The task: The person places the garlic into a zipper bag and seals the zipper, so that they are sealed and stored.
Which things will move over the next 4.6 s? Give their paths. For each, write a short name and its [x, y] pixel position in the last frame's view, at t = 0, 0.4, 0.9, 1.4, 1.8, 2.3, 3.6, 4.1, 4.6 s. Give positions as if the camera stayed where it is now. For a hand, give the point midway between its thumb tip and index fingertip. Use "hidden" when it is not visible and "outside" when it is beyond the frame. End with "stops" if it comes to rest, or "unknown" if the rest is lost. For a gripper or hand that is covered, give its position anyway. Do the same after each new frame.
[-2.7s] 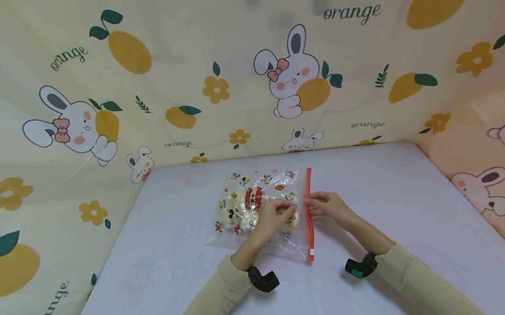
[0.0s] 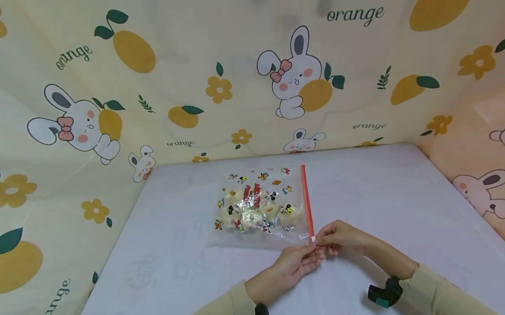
right hand: [320, 245] [320, 246] [317, 242] [315, 235] [314, 236] [313, 231] [307, 218] [308, 216] [308, 213]

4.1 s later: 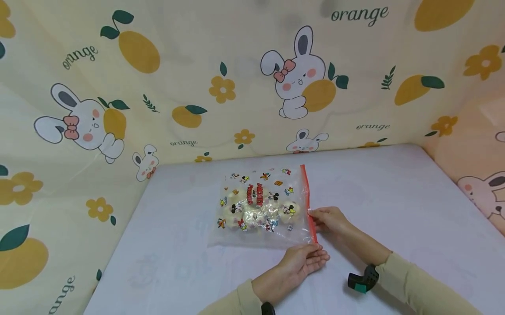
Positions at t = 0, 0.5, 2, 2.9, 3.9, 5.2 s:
right hand: [311, 216] [310, 213] [312, 203] [311, 198] [309, 192] [309, 186]

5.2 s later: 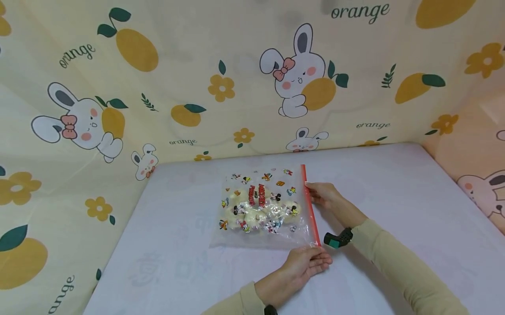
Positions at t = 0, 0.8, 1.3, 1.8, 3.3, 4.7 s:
right hand: [309, 185] [309, 182] [309, 180] [310, 179] [309, 173] [308, 171]

